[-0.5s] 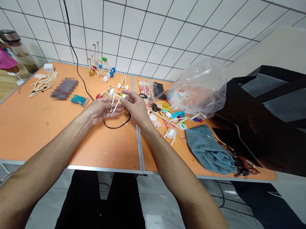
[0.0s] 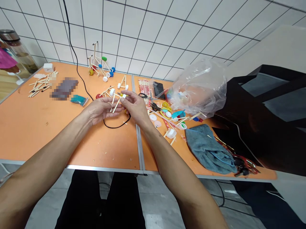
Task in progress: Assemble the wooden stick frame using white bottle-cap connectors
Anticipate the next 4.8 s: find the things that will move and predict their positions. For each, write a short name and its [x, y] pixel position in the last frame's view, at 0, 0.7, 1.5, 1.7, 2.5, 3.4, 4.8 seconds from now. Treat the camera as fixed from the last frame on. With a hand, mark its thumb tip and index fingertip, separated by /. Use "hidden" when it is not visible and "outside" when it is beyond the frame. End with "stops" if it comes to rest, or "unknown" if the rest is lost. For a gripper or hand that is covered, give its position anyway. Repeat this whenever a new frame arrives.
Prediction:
right hand: [118, 98]/[118, 92] [117, 97]/[118, 92] [117, 97]/[118, 92] [117, 97]/[117, 93] [118, 96]/[118, 91] [117, 94]/[118, 90] [118, 91]/[117, 90]

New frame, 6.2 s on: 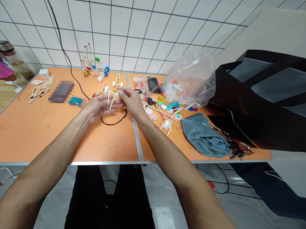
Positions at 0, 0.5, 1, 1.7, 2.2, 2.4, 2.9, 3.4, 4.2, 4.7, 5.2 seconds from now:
right hand: [114, 89]/[113, 89] [114, 88]/[113, 89] [114, 88]/[113, 89] [114, 88]/[113, 89] [113, 90]/[113, 89] [113, 90]/[113, 89] [113, 90]/[113, 89] [113, 90]/[113, 89] [117, 86]/[113, 87] [113, 94]/[114, 88] [112, 96]/[113, 88]

